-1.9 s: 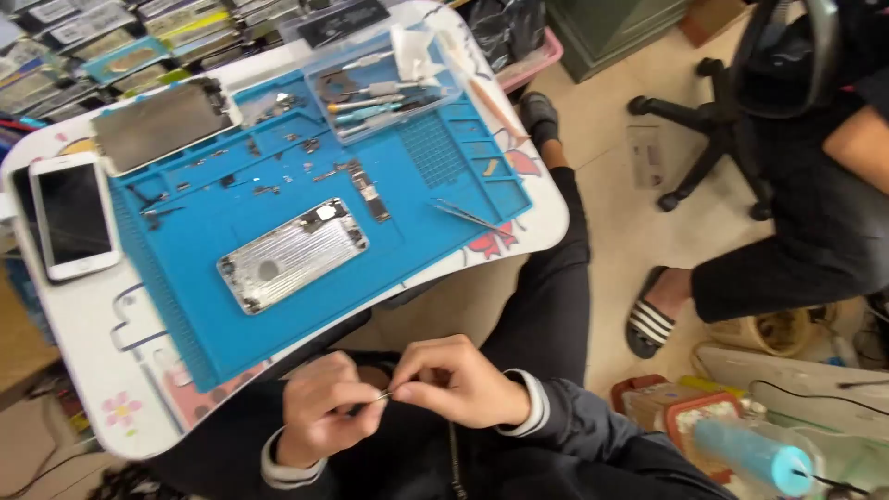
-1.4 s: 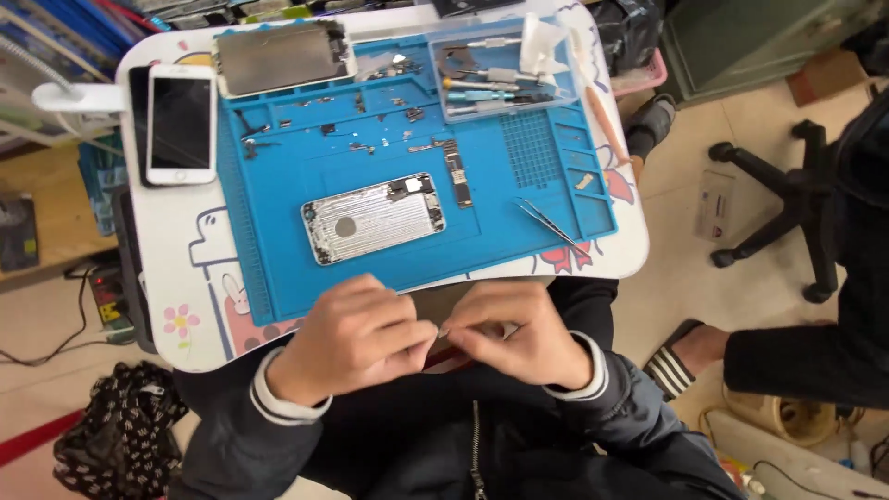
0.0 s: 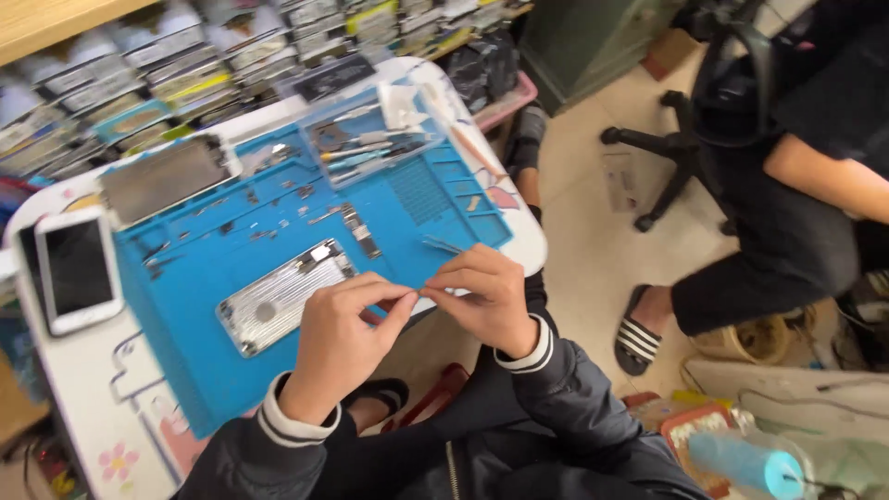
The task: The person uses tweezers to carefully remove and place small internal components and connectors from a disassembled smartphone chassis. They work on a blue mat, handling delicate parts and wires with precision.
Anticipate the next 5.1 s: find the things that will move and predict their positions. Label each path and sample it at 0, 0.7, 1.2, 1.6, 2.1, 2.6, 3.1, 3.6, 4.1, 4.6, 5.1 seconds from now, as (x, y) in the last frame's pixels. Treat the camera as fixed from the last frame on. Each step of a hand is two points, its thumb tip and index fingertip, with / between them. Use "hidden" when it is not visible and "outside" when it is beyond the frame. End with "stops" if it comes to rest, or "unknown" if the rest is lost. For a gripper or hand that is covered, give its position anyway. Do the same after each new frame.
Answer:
small flex cable part with thin wire: (418, 292) (391, 340) (368, 330) (355, 281) (292, 262) (304, 271) (300, 271) (300, 265) (303, 266) (304, 267) (296, 269)
left hand: (412, 296)/(414, 298) (384, 344)/(387, 345) (358, 335)/(360, 328) (346, 283)/(342, 285) (280, 270)/(276, 264) (296, 273)/(296, 284) (302, 265)/(297, 274) (295, 263)/(299, 258) (298, 261)/(300, 270) stops
right hand: (424, 285)/(425, 287) (400, 345)/(403, 338) (376, 335)/(381, 332) (359, 286)/(360, 279) (317, 251)/(317, 254) (323, 260)/(320, 265) (319, 265)/(321, 275) (310, 265)/(312, 272) (314, 263)/(329, 268) (317, 262)/(327, 264) (306, 258)/(321, 265)

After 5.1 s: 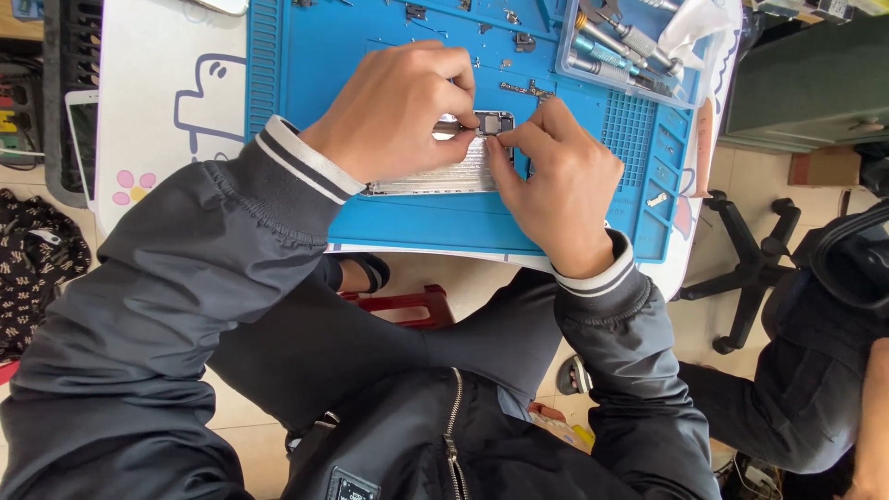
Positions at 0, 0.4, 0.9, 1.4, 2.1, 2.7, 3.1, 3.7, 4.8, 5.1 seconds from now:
curved metal tweezers: (659, 259) (659, 259) (659, 259) (659, 259) (659, 259) (659, 259) (659, 259) hidden (636, 243) (662, 193)
small flex cable part with thin wire: (469, 129) (472, 129) (477, 131) (475, 131) (466, 122) (463, 119) (463, 119) (445, 103) (475, 126) (474, 126)
left hand: (470, 125)/(462, 131) (462, 123)/(465, 128) (469, 125)/(469, 132) (473, 130)/(467, 127) (471, 127)/(464, 123) (475, 126)/(470, 118) (476, 135)/(465, 116) (444, 115)/(450, 108) (489, 137)/(483, 124) (485, 135)/(484, 133)
right hand: (496, 129)/(505, 150) (499, 129)/(512, 148) (499, 137)/(502, 139) (500, 127)/(501, 137) (490, 134)/(492, 146) (548, 228)/(553, 223) (632, 311)/(625, 315) (610, 216)/(647, 172) (621, 237)/(623, 238) (663, 193)/(642, 178)

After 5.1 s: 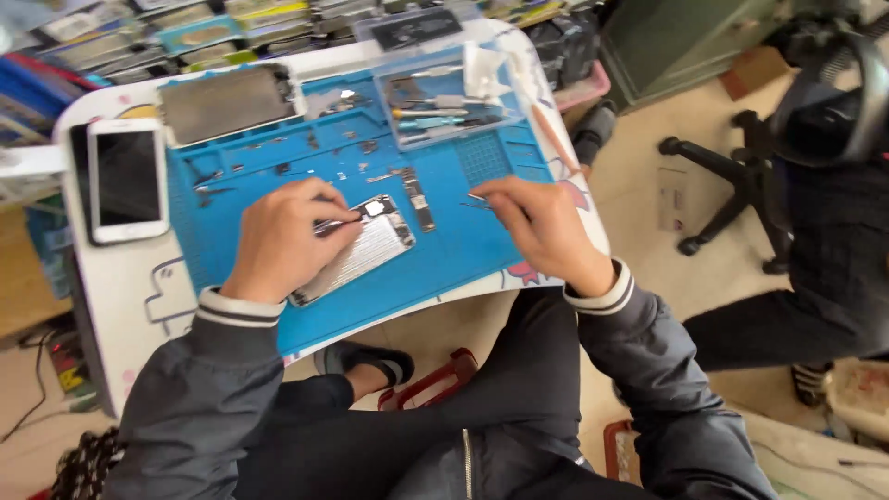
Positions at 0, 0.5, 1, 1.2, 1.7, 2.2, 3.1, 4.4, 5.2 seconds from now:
curved metal tweezers: (483, 200) (412, 179) (398, 210) (396, 208) (387, 213) (381, 221) (376, 223) (378, 223) (389, 222)
left hand: (355, 222)/(356, 221) (349, 225)/(350, 206) (366, 226)/(360, 214) (366, 231)/(358, 216) (362, 243)/(356, 220) (338, 227)/(343, 229) (335, 226)/(342, 228) (338, 220)/(343, 228) (346, 228)/(343, 237)
right hand: (496, 197)/(477, 194) (394, 188)/(386, 170) (389, 214)/(380, 201) (387, 213)/(385, 206) (382, 213)/(377, 205) (376, 216)/(376, 216) (375, 222)/(373, 224) stops

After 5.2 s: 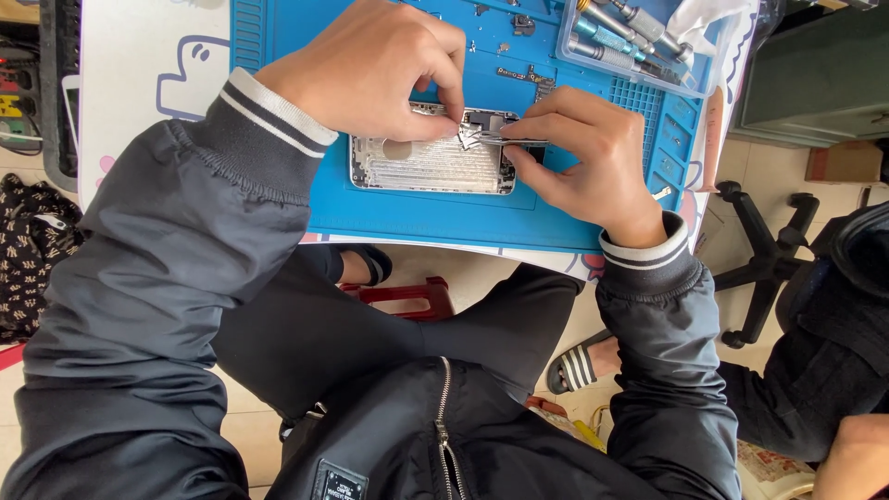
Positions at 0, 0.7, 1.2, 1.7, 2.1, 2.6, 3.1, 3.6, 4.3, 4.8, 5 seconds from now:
curved metal tweezers: (514, 140) (521, 144) (525, 150) (539, 141) (557, 136) (559, 137) (539, 133) (537, 121) (535, 124) (529, 127) (559, 129)
small flex cable part with thin wire: (461, 126) (460, 125) (460, 127) (468, 128) (474, 124) (481, 122) (489, 121) (503, 106) (495, 108) stops
left hand: (455, 118)/(445, 126) (451, 114)/(444, 123) (454, 119)/(446, 124) (477, 147)/(456, 122) (478, 125)/(459, 122) (482, 114)/(460, 118) (492, 116)/(489, 99) (501, 106)/(485, 113) (491, 98)/(489, 107) stops
right hand: (506, 140)/(503, 135) (501, 142)/(500, 134) (499, 148)/(496, 142) (508, 138)/(512, 129) (534, 132)/(536, 124) (535, 134)/(536, 130) (529, 134)/(527, 135) (538, 130)/(530, 121) (536, 127)/(530, 125) (527, 133)/(523, 134) (537, 125)/(535, 127)

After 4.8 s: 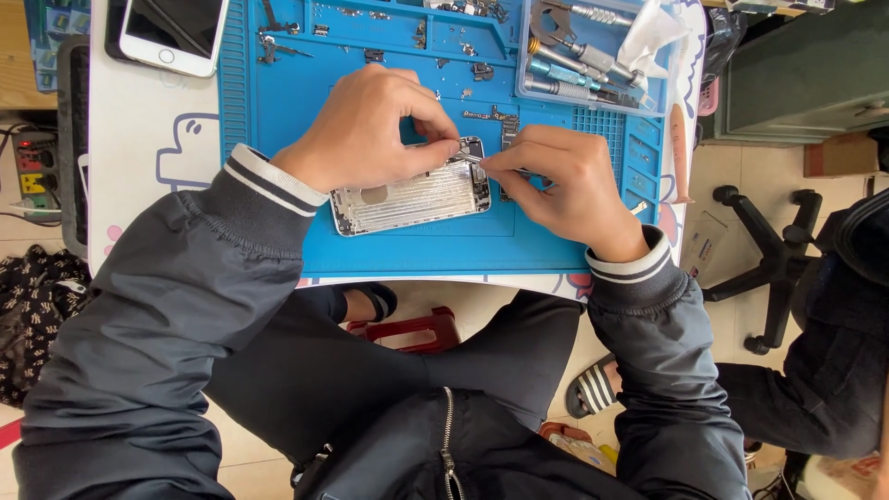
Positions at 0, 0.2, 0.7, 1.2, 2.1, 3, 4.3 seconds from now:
curved metal tweezers: (489, 162) (516, 161) (514, 163) (493, 169) (580, 171) (502, 111) (477, 164)
small flex cable part with thin wire: (460, 147) (457, 149) (456, 150) (456, 148) (459, 146) (461, 145) (436, 75)
left hand: (457, 142)/(452, 152) (456, 138)/(451, 148) (456, 139)/(448, 150) (456, 137)/(449, 148) (466, 129)/(457, 140) (469, 149)/(464, 141) (446, 80)/(440, 66)
right hand: (488, 168)/(484, 169) (496, 160)/(494, 162) (503, 158)/(492, 162) (493, 168)/(481, 178) (574, 166)/(569, 155) (475, 145)/(469, 138) (470, 169)/(459, 163)

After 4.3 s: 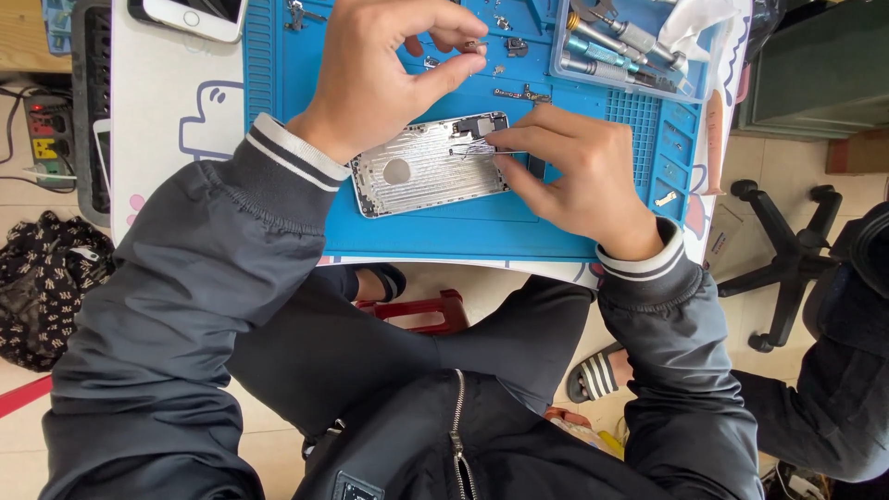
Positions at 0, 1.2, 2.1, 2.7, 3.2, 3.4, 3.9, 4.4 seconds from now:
curved metal tweezers: (508, 144) (541, 108) (555, 105) (542, 111) (570, 88) (571, 86) (577, 98) (559, 102)
small flex cable part with thin wire: (474, 47) (493, 68) (490, 58) (499, 69) (495, 67) (492, 72) (493, 71) (502, 82)
left hand: (483, 53)/(479, 38) (492, 74)/(502, 92) (501, 82)/(504, 78) (502, 99)/(505, 89) (505, 79)/(485, 52) (503, 83)/(507, 79) (499, 79)/(502, 74) (504, 92)/(505, 88)
right hand: (501, 149)/(490, 142) (553, 114)/(534, 112) (563, 110)/(560, 96) (551, 106)/(544, 104) (585, 94)/(561, 91) (581, 97)/(561, 91) (575, 102)/(563, 87) (563, 112)/(556, 98)

